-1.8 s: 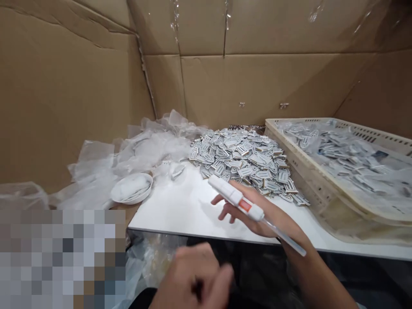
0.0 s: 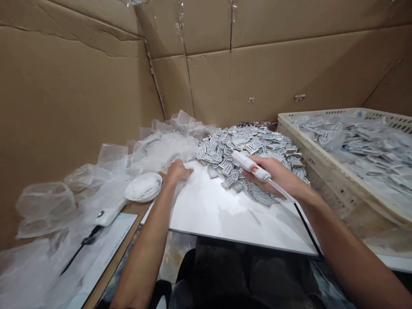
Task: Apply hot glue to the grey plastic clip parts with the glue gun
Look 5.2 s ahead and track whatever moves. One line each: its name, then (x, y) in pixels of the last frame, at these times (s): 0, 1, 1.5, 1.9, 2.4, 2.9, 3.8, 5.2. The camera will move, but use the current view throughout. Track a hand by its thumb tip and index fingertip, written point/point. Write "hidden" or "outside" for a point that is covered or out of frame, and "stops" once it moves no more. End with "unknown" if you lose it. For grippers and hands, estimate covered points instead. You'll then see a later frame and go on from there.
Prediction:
white hot glue gun: (250, 166) (265, 154) (225, 157) (226, 159) (246, 148) (245, 150) (243, 150) (235, 161)
grey plastic clip parts: hidden (186, 159) (208, 155) (193, 156) (177, 165) (181, 177) (181, 177) (193, 174)
small clear plastic bag: (187, 171) (188, 164) (210, 160) (203, 158) (174, 163) (147, 137) (134, 137) hidden
left hand: (192, 169)/(186, 169) (185, 154)/(182, 158) (208, 155)/(202, 159) (191, 155)/(187, 157) (178, 150)/(170, 148) (162, 143)/(160, 142) (169, 153)/(161, 132) (196, 180)/(191, 182)
right hand: (244, 176)/(253, 176) (251, 163)/(259, 169) (220, 168)/(225, 164) (232, 169)/(236, 167) (245, 161)/(249, 161) (245, 162)/(248, 162) (243, 162)/(247, 162) (239, 172)/(242, 170)

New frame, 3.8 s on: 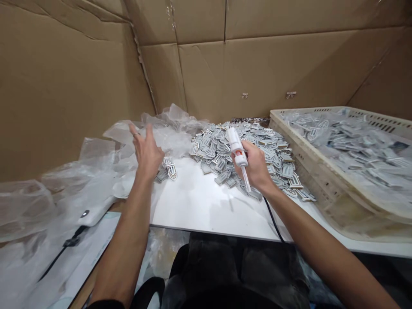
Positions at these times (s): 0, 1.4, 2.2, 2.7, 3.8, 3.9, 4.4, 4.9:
white hot glue gun: (236, 147) (228, 157) (261, 143) (253, 149) (245, 154) (247, 152) (257, 152) (258, 169)
grey plastic clip parts: (171, 172) (185, 171) (229, 152) (235, 160) (229, 160) (229, 159) (217, 155) (211, 155)
left hand: (160, 150)/(151, 128) (189, 177)/(183, 179) (230, 166)/(229, 155) (241, 167)/(240, 164) (239, 164)/(237, 164) (238, 163)/(235, 156) (224, 153)/(219, 158) (225, 163)/(219, 164)
right hand: (236, 158)/(240, 159) (232, 169)/(235, 166) (244, 151)/(246, 154) (239, 159)/(244, 160) (235, 164)/(242, 165) (234, 164)/(239, 161) (241, 155)/(242, 161) (241, 177)/(244, 178)

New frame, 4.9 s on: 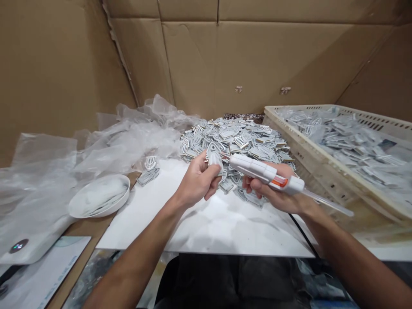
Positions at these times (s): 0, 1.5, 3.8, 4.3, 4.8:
white hot glue gun: (264, 173) (257, 181) (247, 187) (263, 176) hidden
grey plastic clip parts: (214, 160) (215, 164) hidden (217, 168) (219, 172)
right hand: (245, 184)/(246, 184) (241, 189)/(256, 191) (247, 184)/(252, 191) (250, 173)/(262, 180) unknown

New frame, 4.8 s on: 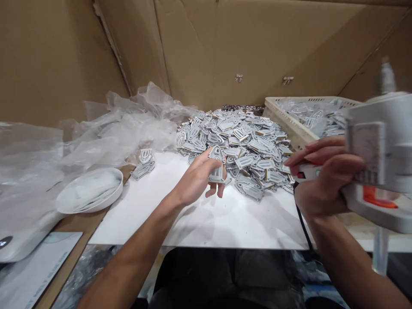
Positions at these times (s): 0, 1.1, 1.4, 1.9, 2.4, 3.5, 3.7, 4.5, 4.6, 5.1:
white hot glue gun: hidden (256, 160) (275, 152) (295, 144) (274, 150) (257, 154) (257, 154) (282, 144) (278, 145) (268, 148)
grey plastic clip parts: (216, 166) (224, 175) (225, 175) (225, 174) (223, 172) (228, 169) (229, 167) (227, 168) (227, 168) (232, 165)
left hand: (224, 162)/(222, 163) (233, 174)/(237, 165) (234, 174)/(234, 167) (233, 175)/(235, 159) (232, 171)/(233, 165) (234, 177)/(227, 172) (235, 181)/(230, 172) (231, 174)/(228, 167) (231, 175)/(229, 167) (233, 179)/(230, 170)

